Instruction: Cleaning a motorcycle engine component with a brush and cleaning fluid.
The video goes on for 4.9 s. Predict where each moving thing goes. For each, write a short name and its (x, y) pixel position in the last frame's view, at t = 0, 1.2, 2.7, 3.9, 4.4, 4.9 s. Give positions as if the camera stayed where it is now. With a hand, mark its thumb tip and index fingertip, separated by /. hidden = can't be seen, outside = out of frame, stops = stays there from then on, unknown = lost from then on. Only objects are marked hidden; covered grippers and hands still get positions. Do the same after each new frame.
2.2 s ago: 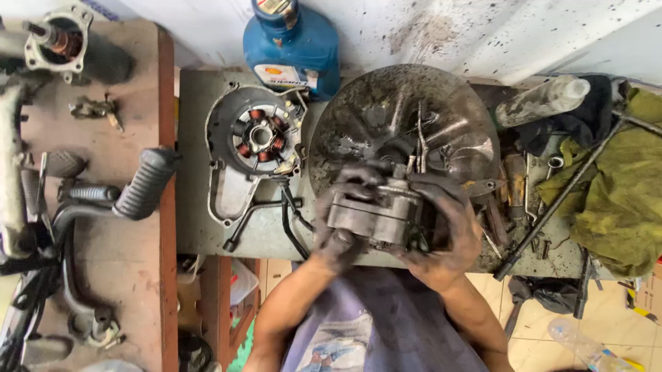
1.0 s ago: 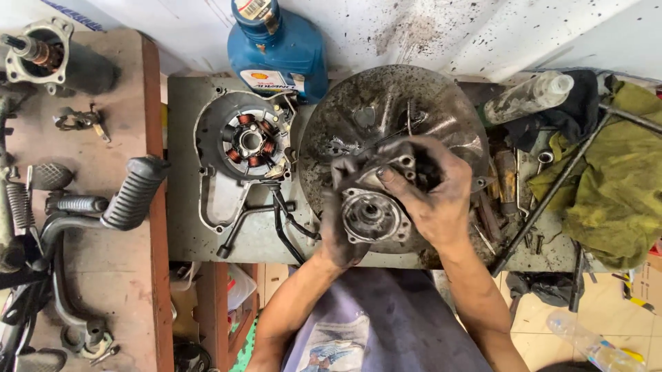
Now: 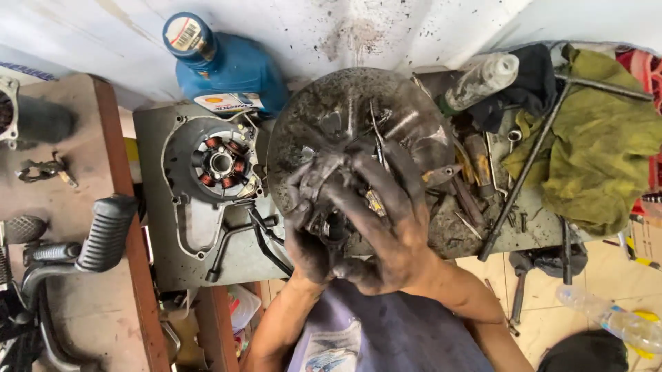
grey metal starter gear housing: (333, 198) (359, 195) (329, 167) (311, 175) (314, 180) (307, 170)
long T-handle socket wrench: (532, 160) (532, 160) (553, 205) (459, 248) (471, 238) (461, 242)
left hand: (303, 205)/(310, 164) (370, 247)/(338, 161) (277, 149)/(337, 130) (287, 178)/(304, 127) (288, 190)/(306, 132) (281, 173)/(302, 132)
right hand: (342, 263)/(337, 186) (396, 231)/(387, 136) (524, 237)/(522, 227) (443, 266)/(446, 241) (446, 258)/(451, 231) (452, 275)/(453, 253)

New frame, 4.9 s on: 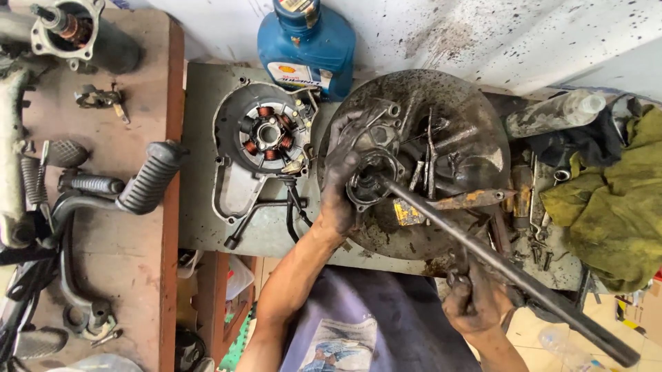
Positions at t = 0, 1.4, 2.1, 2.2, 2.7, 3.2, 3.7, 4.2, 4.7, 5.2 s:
grey metal starter gear housing: (372, 160) (356, 164) (378, 159) (371, 168) (394, 176) (413, 171) (406, 172) (406, 168) (390, 170) (409, 186)
long T-handle socket wrench: (491, 267) (491, 267) (487, 249) (533, 273) (609, 267) (547, 297) (528, 270) (522, 282) (596, 325) outside
left hand: (352, 158)/(372, 121) (326, 169)/(348, 119) (354, 175)/(370, 125) (344, 177)/(360, 121) (364, 184)/(379, 143) (382, 146)/(402, 125) (386, 147)/(406, 130) (383, 142)/(402, 122) (368, 152)/(383, 128) (406, 193)/(414, 148)
right hand: (479, 298)/(485, 276) (474, 277)/(483, 260) (480, 279)/(477, 265) (494, 274)/(489, 269) (588, 281)/(602, 278) (518, 316)/(503, 298) (507, 288)/(517, 260) (528, 310)/(516, 296) (591, 327)/(543, 314) (648, 279)/outside

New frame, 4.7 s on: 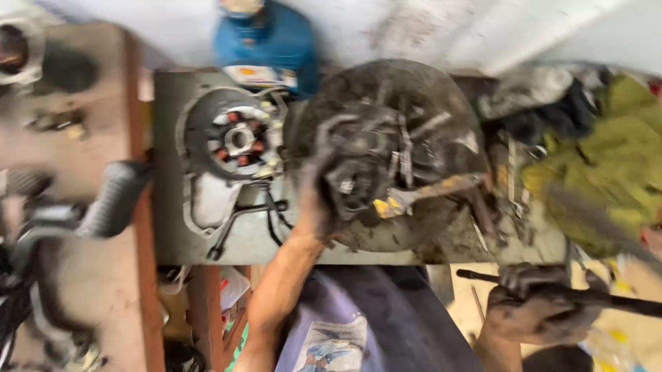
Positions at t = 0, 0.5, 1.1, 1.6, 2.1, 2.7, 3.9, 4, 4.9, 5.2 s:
grey metal starter gear housing: (358, 165) (378, 180) (435, 212) (393, 200) (387, 208) (439, 224) (392, 207) (391, 208) (391, 210) (393, 214)
long T-handle socket wrench: (579, 296) outside (597, 161) (589, 166) (572, 177) stops
small metal bolt: hidden hidden hidden hidden hidden hidden hidden (502, 243) (441, 248) (438, 241)
left hand: (331, 150)/(348, 124) (372, 188)/(380, 141) (429, 208)/(440, 165) (366, 181)/(395, 157) (352, 188)/(380, 187) (421, 210)/(440, 177) (355, 190)/(404, 171) (356, 192)/(392, 162) (357, 194)/(402, 167) (357, 190)/(395, 165)
right hand: (578, 298)/(531, 291) (633, 241)/outside (588, 175)/(600, 168) (570, 207)/(576, 201) (532, 247)/(546, 243) (512, 237)/(517, 228) (506, 226)/(514, 222) (492, 229)/(496, 227) (454, 257)/(464, 252) (438, 247)/(454, 245)

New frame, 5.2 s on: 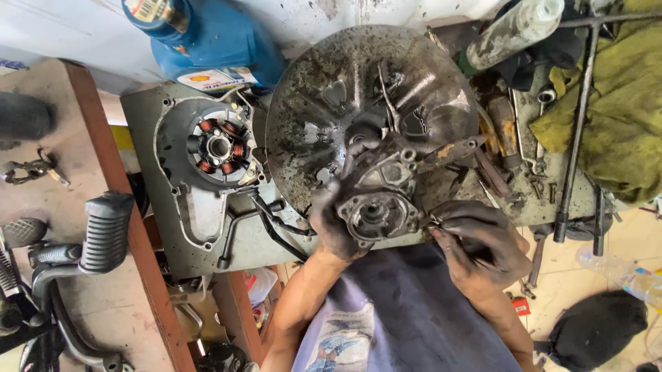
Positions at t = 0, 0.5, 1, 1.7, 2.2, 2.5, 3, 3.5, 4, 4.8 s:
grey metal starter gear housing: (379, 199) (388, 195) (382, 193) (393, 173) (400, 178) (391, 170) (398, 191) (397, 211) (386, 209) (397, 200)
left hand: (333, 182)/(377, 144) (355, 207)/(385, 157) (330, 181)/(371, 141) (400, 225)/(322, 180) (366, 199)/(350, 148) (398, 216)/(354, 143) (396, 220)/(374, 158) (387, 233)/(389, 202) (355, 221)/(344, 172) (355, 217)/(358, 141)
right hand: (436, 226)/(451, 222) (492, 193)/(501, 188) (508, 189)/(516, 179) (421, 206)/(456, 169) (434, 198)/(453, 152) (419, 194)/(449, 149) (420, 208)/(448, 177) (417, 219)/(433, 195) (398, 246)/(427, 171) (408, 243)/(430, 203)

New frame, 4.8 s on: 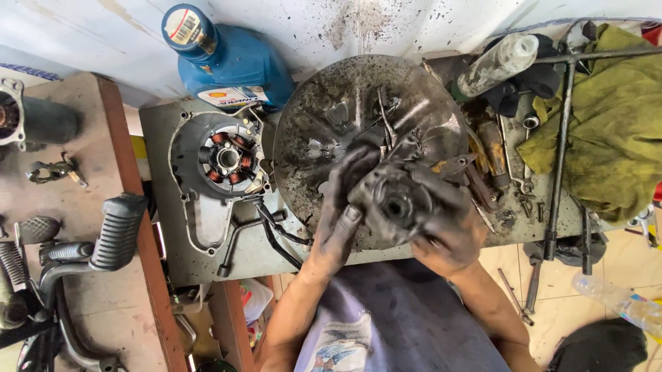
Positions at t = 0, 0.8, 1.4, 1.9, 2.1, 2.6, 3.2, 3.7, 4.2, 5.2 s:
grey metal starter gear housing: (395, 202) (368, 199) (366, 188) (350, 182) (355, 201) (363, 212) (386, 222) (391, 219) (327, 188) (308, 189)
left hand: (358, 213)/(361, 149) (330, 192)/(371, 147) (361, 211)/(362, 152) (341, 214)/(334, 147) (316, 208)/(342, 148) (371, 249)/(356, 176) (405, 271)/(343, 183) (414, 257)/(359, 178) (299, 189)/(306, 141) (306, 210)/(280, 151)
right hand: (405, 243)/(425, 205) (414, 224)/(425, 214) (371, 265)/(381, 229) (359, 265)/(380, 211) (384, 262)/(401, 239) (423, 214)/(428, 191) (429, 218)/(425, 183) (447, 217)/(442, 182) (430, 244)/(432, 229) (531, 213)/(547, 205)

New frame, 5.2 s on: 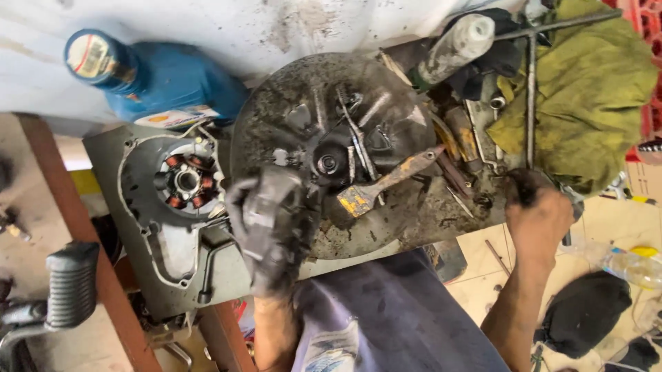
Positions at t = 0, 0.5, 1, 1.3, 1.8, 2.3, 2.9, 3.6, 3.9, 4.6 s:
grey metal starter gear housing: (281, 215) (350, 210) (338, 208) (340, 219) (351, 219) (365, 227) (365, 241) (342, 233) (348, 237) (339, 220)
small metal bolt: hidden hidden hidden (518, 179) (381, 249) hidden hidden (333, 255) (332, 251) hidden
left hand: (280, 242)/(247, 177) (355, 246)/(341, 171) (291, 209)/(320, 174) (282, 208)/(334, 170) (305, 234)/(334, 176) (414, 274)/(340, 215) (407, 282)/(360, 229) (294, 272)/(330, 178) (285, 256)/(358, 188) (316, 263)/(319, 183)
right hand: (515, 196)/(530, 186) (522, 198)/(534, 180) (511, 203)/(514, 180) (534, 188)/(539, 183) (399, 261)/(403, 247) (418, 234)/(418, 220) (417, 227)/(404, 221) (373, 261)/(384, 234) (378, 256)/(391, 236) (365, 253)/(374, 226)

